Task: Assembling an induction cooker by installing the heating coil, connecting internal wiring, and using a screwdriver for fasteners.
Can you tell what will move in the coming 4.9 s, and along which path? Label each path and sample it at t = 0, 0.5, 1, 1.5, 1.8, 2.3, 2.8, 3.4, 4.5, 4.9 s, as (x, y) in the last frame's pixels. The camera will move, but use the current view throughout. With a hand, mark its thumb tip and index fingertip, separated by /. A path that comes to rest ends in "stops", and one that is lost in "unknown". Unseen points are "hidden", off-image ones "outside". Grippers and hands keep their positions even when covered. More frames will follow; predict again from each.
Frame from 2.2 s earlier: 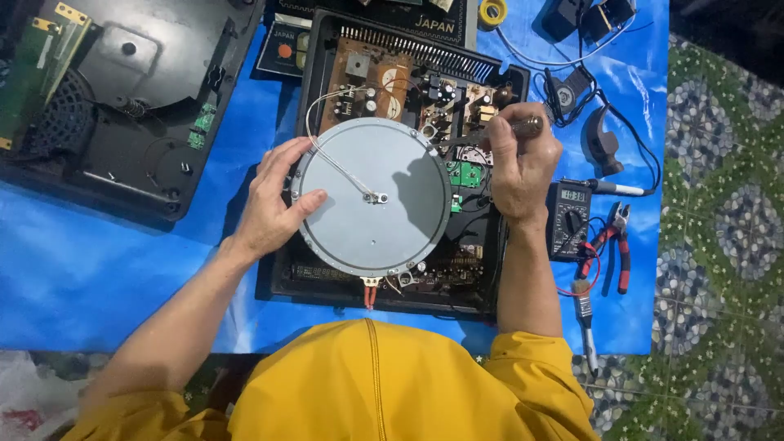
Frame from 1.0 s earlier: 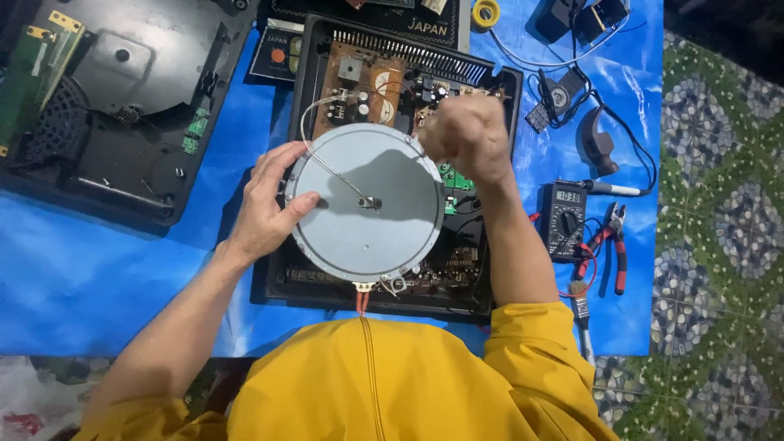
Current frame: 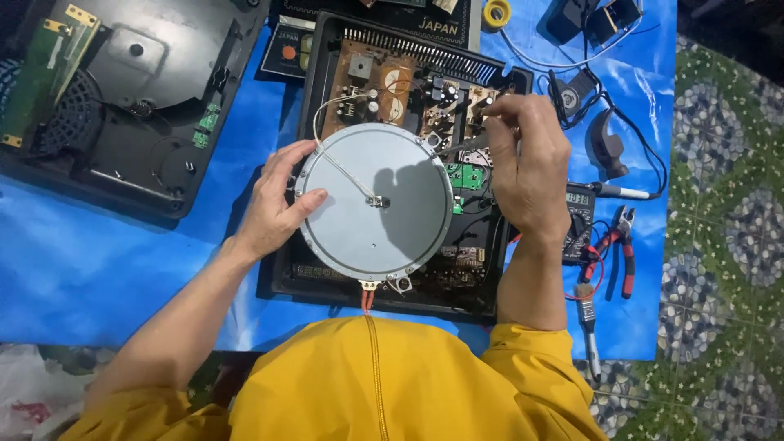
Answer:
right hand: (495, 113)/(485, 110) (483, 129)/(497, 102) (470, 106)/(476, 88) (476, 109)/(485, 92) (478, 120)/(480, 94) (462, 119)/(467, 108) (471, 125)/(479, 95) (463, 122)/(475, 82) (469, 115)/(473, 88) (462, 115)/(473, 91)

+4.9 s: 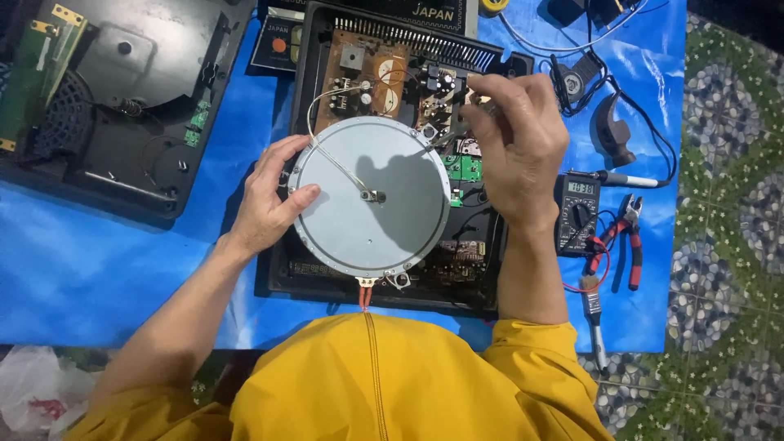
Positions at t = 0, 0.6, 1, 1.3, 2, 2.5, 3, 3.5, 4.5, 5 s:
clear-handled screwdriver: (468, 124) (476, 120) (480, 120) (489, 118) (490, 119) (509, 118) (517, 116) (536, 111) (514, 110) (471, 108)
left hand: (315, 190)/(308, 142) (316, 192)/(308, 143) (316, 192)/(308, 143) (316, 191)/(308, 142) (316, 186)/(296, 137) (417, 134)/(439, 134) (439, 144)/(436, 141) (433, 137)/(431, 134) (411, 124)/(411, 124) (415, 134)/(416, 131)
right hand: (462, 106)/(472, 80) (475, 116)/(478, 75) (483, 115)/(491, 68) (488, 115)/(509, 68) (486, 119)/(501, 70) (501, 119)/(517, 68) (512, 111)/(536, 65) (535, 97)/(572, 57) (518, 95)/(540, 61) (489, 91)/(490, 60)

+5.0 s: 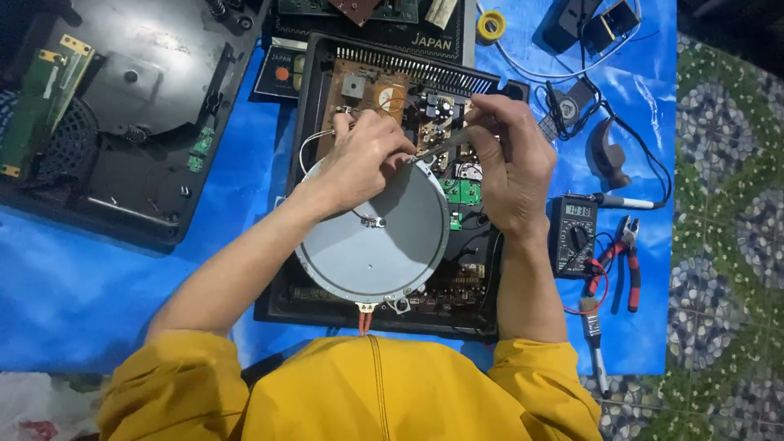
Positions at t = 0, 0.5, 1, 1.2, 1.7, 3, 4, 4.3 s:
clear-handled screwdriver: (459, 138) (462, 136) (461, 135) (457, 135) (446, 136) (440, 144) (451, 148) (449, 147)
right hand: (476, 123)/(476, 93) (477, 120)/(478, 93) (470, 122)/(470, 97) (463, 122)/(466, 96) (470, 81)/(458, 101) (448, 127)/(443, 107) (455, 118)/(438, 101) (451, 126)/(434, 116)

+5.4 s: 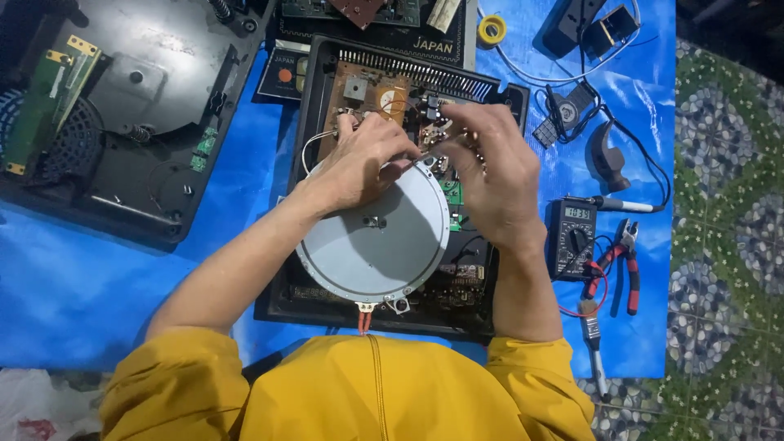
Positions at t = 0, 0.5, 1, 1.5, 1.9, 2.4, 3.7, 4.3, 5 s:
clear-handled screwdriver: (454, 146) (445, 140) (446, 141) (441, 136) (442, 141) (444, 139) (509, 143) (559, 170) (566, 170)
left hand: (405, 165)/(411, 161) (405, 165)/(412, 161) (404, 164)/(410, 161) (405, 165)/(412, 162) (406, 166)/(413, 161) (407, 167)/(412, 163) (413, 153)/(412, 152) (449, 164)/(433, 178) (433, 159)/(415, 156)
right hand: (443, 138)/(443, 102) (445, 138)/(434, 107) (445, 136)/(437, 107) (445, 137)/(431, 109) (445, 132)/(436, 112) (455, 136)/(440, 102) (493, 146)/(509, 104) (567, 166)/(612, 138) (569, 157)/(623, 133)

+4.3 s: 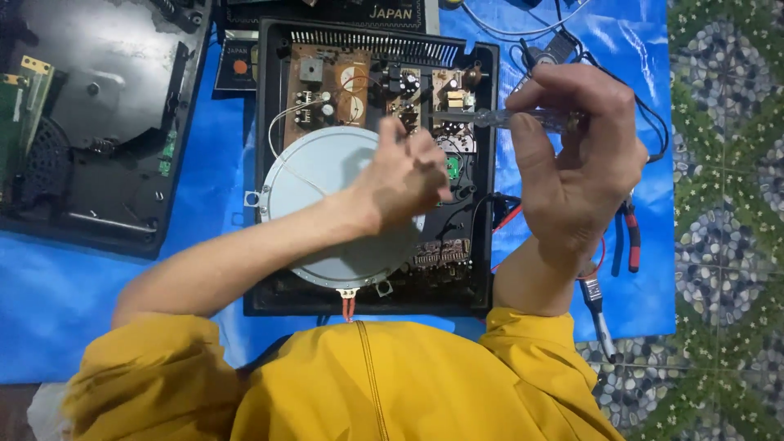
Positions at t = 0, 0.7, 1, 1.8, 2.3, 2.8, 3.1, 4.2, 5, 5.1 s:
clear-handled screwdriver: (505, 119) (513, 119) (519, 117) (554, 107) (433, 133) (432, 136) (425, 145) (447, 111) (415, 122) (415, 122)
small metal mounting bracket: hidden hidden hidden (434, 107) (391, 128) (394, 122) (384, 135) (381, 144) stops
left hand: (419, 133)/(405, 149) (406, 131)/(387, 130) (418, 140)/(399, 129) (427, 99)/(429, 105) (385, 110)/(390, 109) (374, 99)/(393, 114) (384, 117)/(393, 111) (371, 141)/(381, 139) (371, 154)/(376, 142) (370, 154)/(377, 142)
right hand: (515, 114)/(549, 76) (518, 105)/(563, 70) (518, 105)/(566, 64) (551, 66)/(575, 33) (400, 127)/(400, 127) (408, 122)/(405, 119) (396, 135)/(392, 132) (451, 99)/(443, 91) (420, 112)/(411, 108) (418, 112)/(411, 109)

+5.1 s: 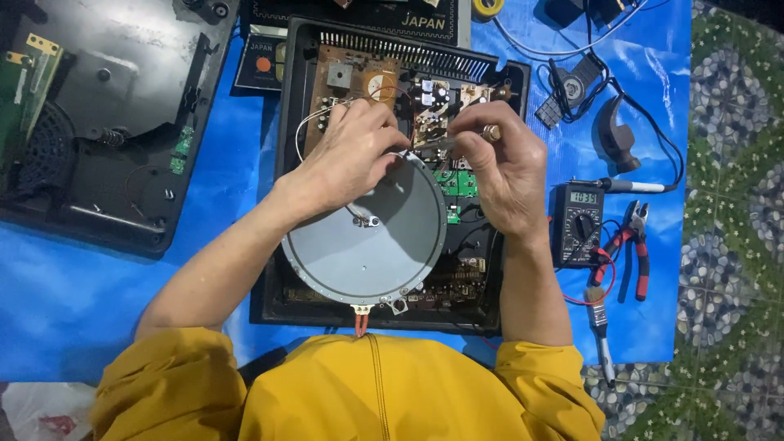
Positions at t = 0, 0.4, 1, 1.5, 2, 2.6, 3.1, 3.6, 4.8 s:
clear-handled screwdriver: (454, 141) (468, 144) (468, 148) (447, 143) (440, 153) stops
left hand: (392, 160)/(400, 148) (396, 160)/(400, 148) (399, 160)/(400, 148) (407, 149)/(397, 148) (405, 145)/(394, 152) (413, 128)/(392, 151) (415, 124)/(394, 148) (415, 126)/(395, 149) (404, 146)/(399, 160)
right hand: (461, 132)/(450, 125) (472, 129)/(461, 127) (473, 126)/(463, 127) (437, 145)/(438, 148) (432, 169)/(428, 168) (431, 167)/(425, 165) (432, 165)/(426, 165) (431, 165)/(425, 165) (431, 162)/(426, 156)

